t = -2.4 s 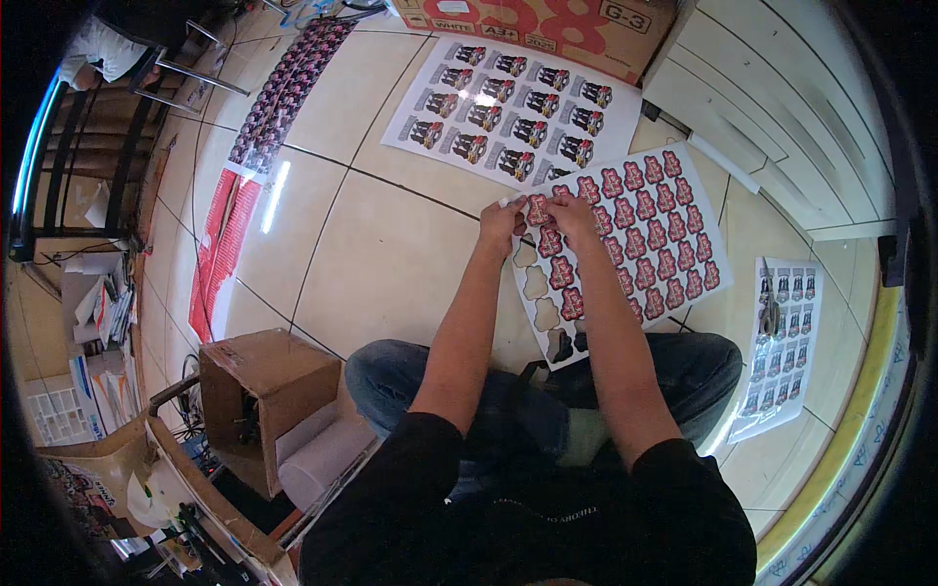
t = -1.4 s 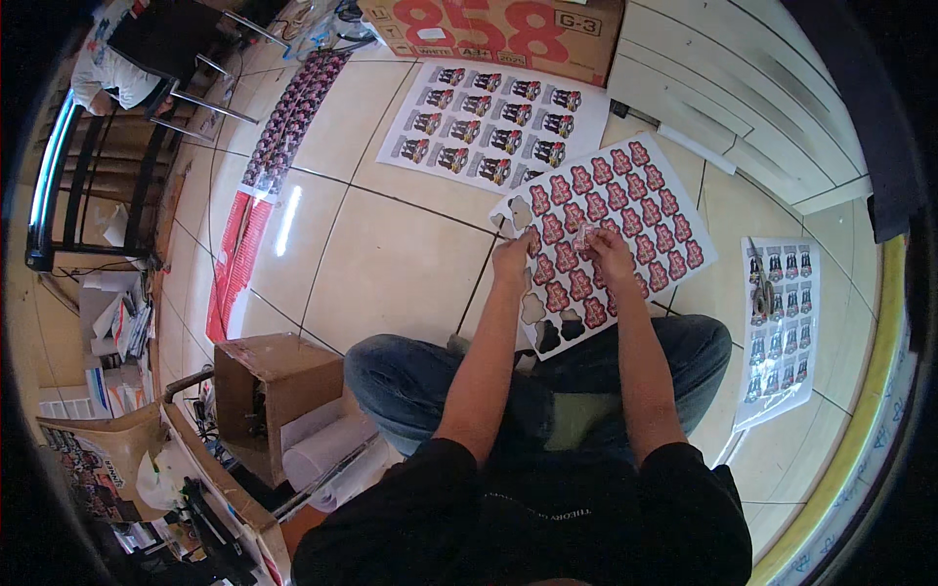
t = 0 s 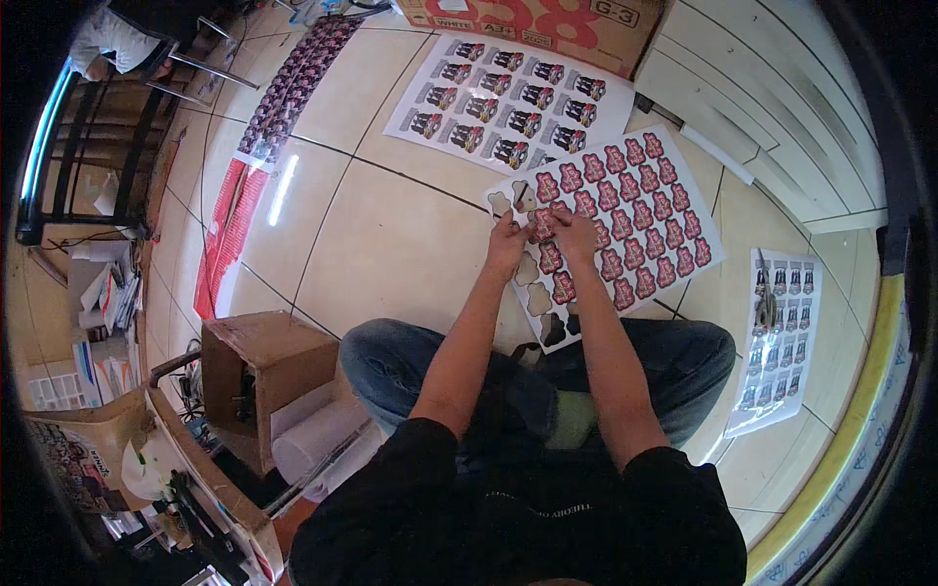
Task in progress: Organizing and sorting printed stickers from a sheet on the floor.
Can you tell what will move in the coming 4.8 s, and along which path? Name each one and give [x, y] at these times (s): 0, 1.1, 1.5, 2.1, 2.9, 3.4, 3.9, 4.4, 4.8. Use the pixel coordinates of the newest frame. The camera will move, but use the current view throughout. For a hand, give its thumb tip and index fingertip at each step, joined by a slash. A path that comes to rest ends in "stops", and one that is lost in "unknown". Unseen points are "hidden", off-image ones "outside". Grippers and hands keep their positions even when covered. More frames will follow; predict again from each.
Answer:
sheet of red stickers: [602, 230] [568, 228] [562, 233] [562, 233] [562, 231] [597, 237] [594, 230] [590, 239] [599, 245]
bunch of red cut-out stickers: [544, 221] [573, 258] [521, 292] [522, 288] [465, 249] hidden hidden hidden [516, 269]
left hand: [535, 225]/[526, 204] [485, 234]/[461, 212] [514, 274]/[530, 249] [536, 282]/[547, 274] [476, 240]/[481, 256] [529, 267]/[510, 264] [532, 301]/[519, 266] [525, 306]/[512, 272] [533, 277]/[510, 268]
right hand: [547, 219]/[554, 212] [582, 257]/[580, 246] [533, 278]/[528, 267] [527, 318]/[511, 260] [550, 285]/[556, 233] unknown

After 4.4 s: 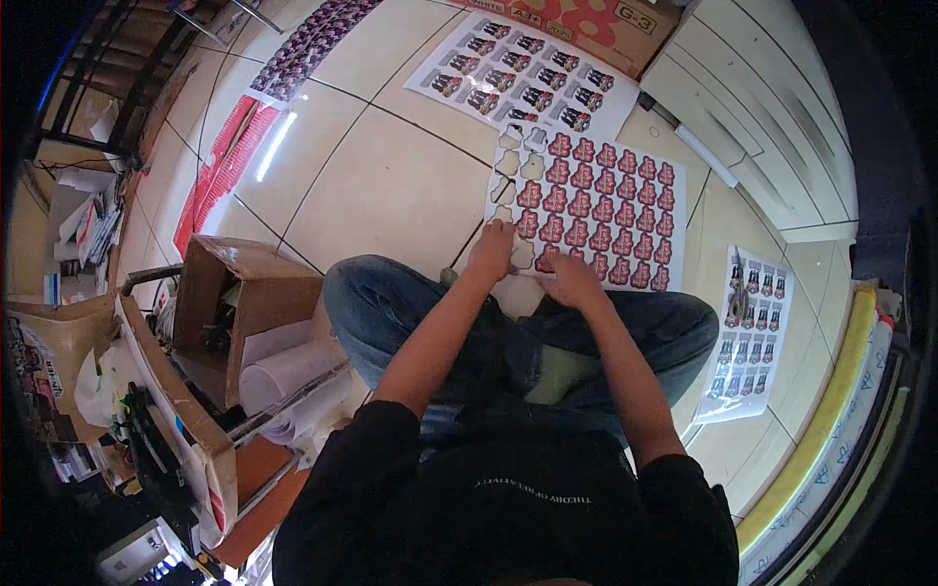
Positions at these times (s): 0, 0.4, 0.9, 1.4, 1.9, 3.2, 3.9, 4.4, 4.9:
bunch of red cut-out stickers: hidden [510, 226] [512, 229] [502, 226] [514, 246] [515, 245] [505, 211] [511, 217] [464, 220]
left hand: [514, 264]/[506, 229] [526, 236]/[505, 226] [527, 240]/[522, 233] [518, 229]/[506, 234] [520, 236]/[507, 239] [520, 243]/[511, 221] [517, 217]/[512, 208] [513, 222]/[506, 215] [470, 220]/[474, 214]
right hand: [540, 284]/[548, 263] [520, 260]/[544, 221] [539, 256]/[550, 222] [545, 239]/[550, 233] [529, 259]/[522, 249] [528, 205]/[528, 199] [526, 216]/[520, 189] [554, 217]/[568, 191] [649, 243]/[691, 234]

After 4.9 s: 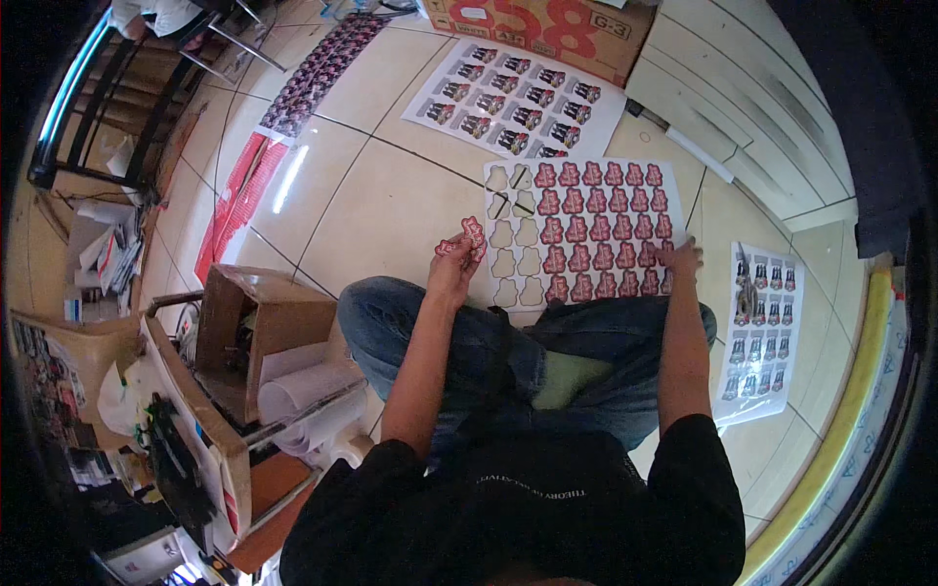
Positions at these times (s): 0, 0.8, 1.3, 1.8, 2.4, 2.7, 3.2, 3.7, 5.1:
sheet of red stickers: [582, 234] [557, 175] [509, 193] outside outside outside outside stops
bunch of red cut-out stickers: [463, 240] [375, 234] [359, 231] [362, 230] [380, 226] [393, 227] [399, 228] [448, 228] [532, 309]
left hand: [468, 240]/[472, 234] [379, 237]/[382, 228] [356, 231]/[358, 220] [362, 230]/[364, 220] [379, 221]/[385, 216] [392, 224]/[398, 219] [398, 225]/[401, 221] [448, 229]/[450, 228] [542, 255]/[549, 314]
right hand: [651, 249]/[693, 235] [696, 226]/[705, 200] [609, 177]/[613, 157] outside outside outside outside [522, 217]/[523, 196] [536, 313]/[537, 279]

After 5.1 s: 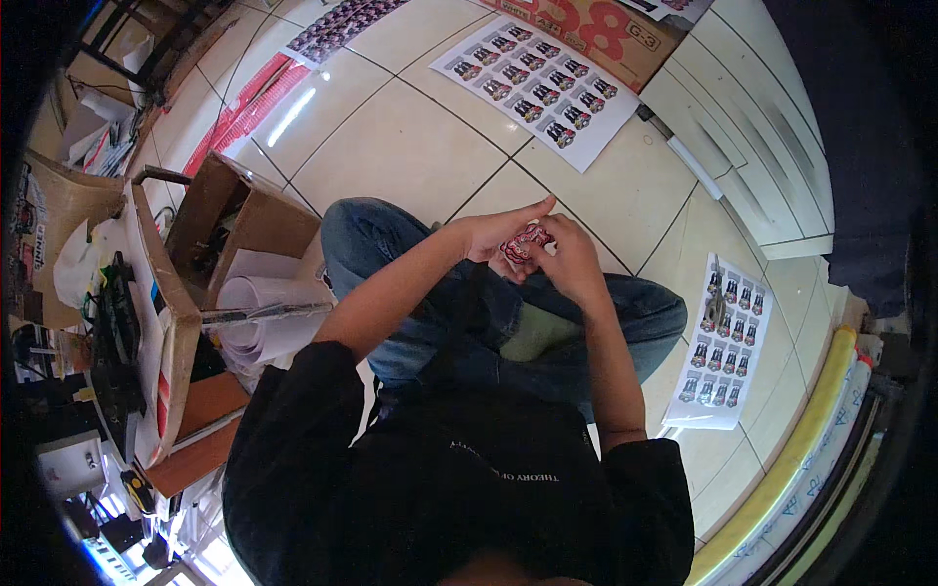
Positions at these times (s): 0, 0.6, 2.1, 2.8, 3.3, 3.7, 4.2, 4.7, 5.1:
bunch of red cut-out stickers: [525, 245] [519, 256] [518, 234] [517, 236] [516, 274] [509, 261] [517, 262] [517, 250] [524, 260]
left hand: [546, 193]/[540, 253] [560, 208]/[545, 250] [515, 242]/[524, 199] [507, 251]/[541, 241] [493, 259]/[528, 260] [491, 255]/[524, 259] [498, 260]/[528, 255] [514, 274]/[529, 245] [524, 264]/[533, 254]
right hand: [527, 249]/[534, 219] [535, 256]/[534, 252] [527, 256]/[523, 222] [526, 257]/[525, 226] [523, 293]/[519, 262] [518, 280]/[512, 248] [523, 282]/[519, 254] [541, 273]/[540, 246] [533, 267]/[542, 258]

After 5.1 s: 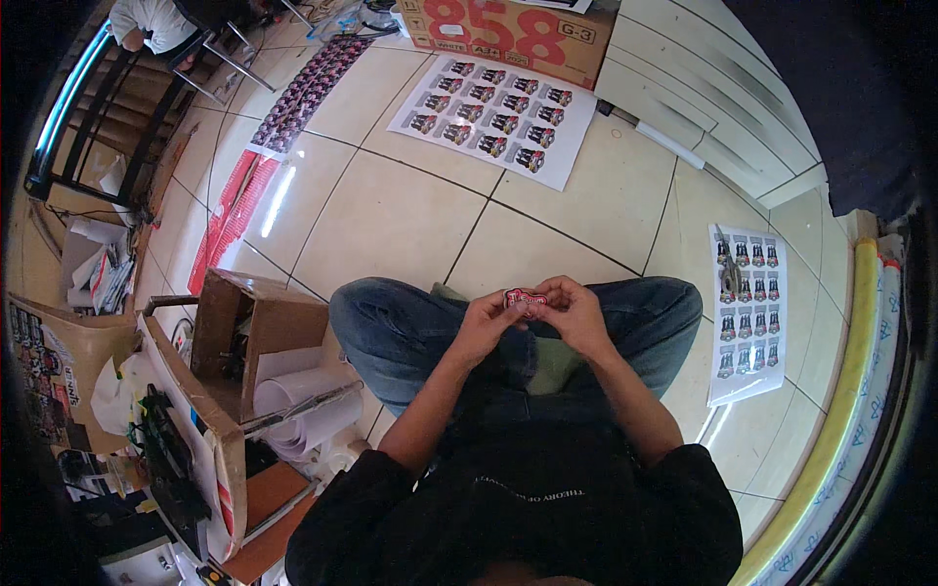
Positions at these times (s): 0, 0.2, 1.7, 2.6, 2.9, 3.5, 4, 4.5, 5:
bunch of red cut-out stickers: [523, 302] [518, 300] [521, 287] [523, 285] [527, 282] [532, 284] [534, 278] stops
left hand: [523, 307]/[531, 293] [514, 299]/[529, 298] [519, 281]/[525, 279] [521, 282]/[520, 272] stops
right hand: [533, 306]/[540, 294] [531, 305]/[536, 296] [540, 291]/[547, 280] [546, 292]/[539, 277] [542, 289]/[546, 278] [563, 278]/[557, 271] [562, 274]/[560, 258] [571, 270]/[569, 244] [568, 272]/[566, 250]

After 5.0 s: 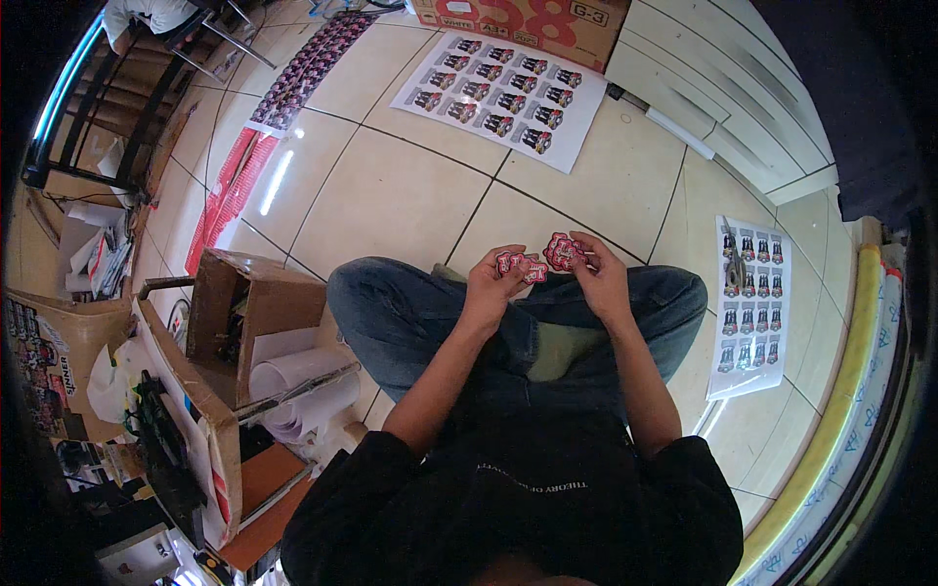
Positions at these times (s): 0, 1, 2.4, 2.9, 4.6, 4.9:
bunch of red cut-out stickers: [544, 259] [581, 246] [583, 244] [541, 263] [538, 235] [537, 233]
left hand: [525, 263]/[523, 249] [520, 254]/[520, 240] [510, 246]/[521, 240] [531, 245]/[536, 233] [532, 261]/[529, 223] [532, 264]/[522, 226]
right hand: [574, 257]/[573, 235] [589, 249]/[592, 239] [590, 250]/[592, 229] [555, 263]/[541, 239] [546, 245]/[544, 233] [545, 241]/[542, 232]

